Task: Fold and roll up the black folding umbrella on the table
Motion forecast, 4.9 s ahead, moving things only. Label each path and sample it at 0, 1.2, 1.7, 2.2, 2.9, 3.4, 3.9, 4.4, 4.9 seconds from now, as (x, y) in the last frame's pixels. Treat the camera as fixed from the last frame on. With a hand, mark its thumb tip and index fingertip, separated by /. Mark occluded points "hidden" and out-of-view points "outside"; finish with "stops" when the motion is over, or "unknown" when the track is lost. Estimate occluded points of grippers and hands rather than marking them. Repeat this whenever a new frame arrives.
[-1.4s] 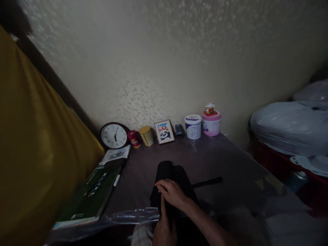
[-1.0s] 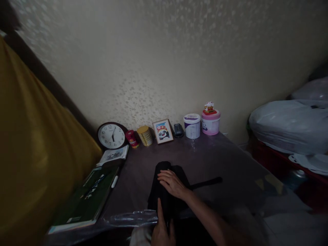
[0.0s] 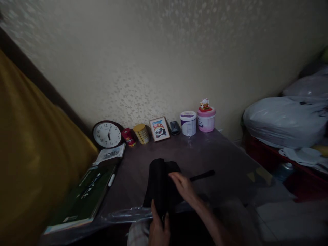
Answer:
left hand: (164, 211)/(152, 201) (161, 209)/(151, 200) (161, 211)/(151, 200) (162, 213)/(151, 203) (162, 212)/(145, 201) (162, 212)/(152, 198) (161, 209)/(150, 199) stops
right hand: (172, 178)/(167, 177) (177, 166)/(174, 165) (162, 166)/(161, 163) (150, 173)/(152, 172) (149, 177)/(149, 176) (170, 180)/(165, 178) (185, 176)/(180, 174) (182, 177)/(180, 172) (153, 191)/(148, 188)

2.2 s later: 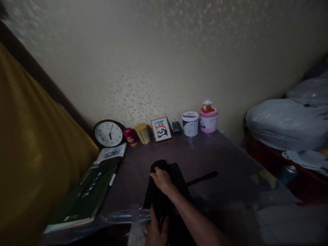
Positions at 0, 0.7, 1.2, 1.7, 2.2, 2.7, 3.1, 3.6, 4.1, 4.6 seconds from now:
right hand: (152, 173)/(153, 173) (150, 177)/(151, 177) (172, 180)/(167, 178) (187, 177)/(182, 174) (184, 178)/(182, 173) (155, 191)/(150, 188) (156, 163)/(153, 160) (175, 170)/(170, 168) (168, 186)/(164, 177) (185, 177)/(182, 176)

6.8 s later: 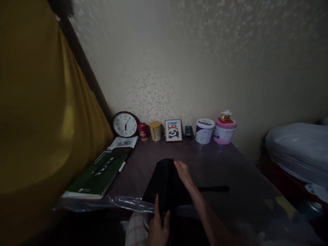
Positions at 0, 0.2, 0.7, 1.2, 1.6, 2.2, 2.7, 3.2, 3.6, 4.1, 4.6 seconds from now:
right hand: (175, 162)/(172, 163) (164, 164)/(162, 164) (155, 171)/(158, 167) (155, 175)/(155, 172) (167, 184)/(162, 179) (162, 170)/(158, 167) (156, 194)/(150, 191) (192, 181)/(189, 179) (187, 177)/(185, 180) (178, 170)/(177, 173) (162, 169)/(163, 165)

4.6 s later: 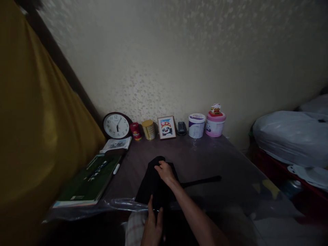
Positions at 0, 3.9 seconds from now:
black folding umbrella: (159, 183) (167, 184)
left hand: (160, 204)/(151, 196) (180, 211)/(174, 203)
right hand: (156, 166)/(157, 162) (160, 170)/(171, 160)

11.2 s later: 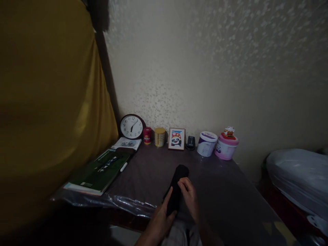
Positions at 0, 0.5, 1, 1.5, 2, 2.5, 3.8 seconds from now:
black folding umbrella: (176, 190) (175, 190) (174, 191) (173, 191) (173, 192) (172, 192) (166, 193)
left hand: (174, 213)/(171, 187) (171, 214)/(173, 190) (172, 213)/(171, 190) (171, 208)/(166, 189) (162, 221)/(166, 197) (161, 221)/(163, 195) (162, 207)/(152, 193)
right hand: (180, 182)/(179, 186) (173, 181)/(175, 187) (172, 179)/(170, 183) (180, 177)/(177, 178) (182, 186)/(178, 181) (182, 189)/(180, 189) (204, 196)/(200, 194)

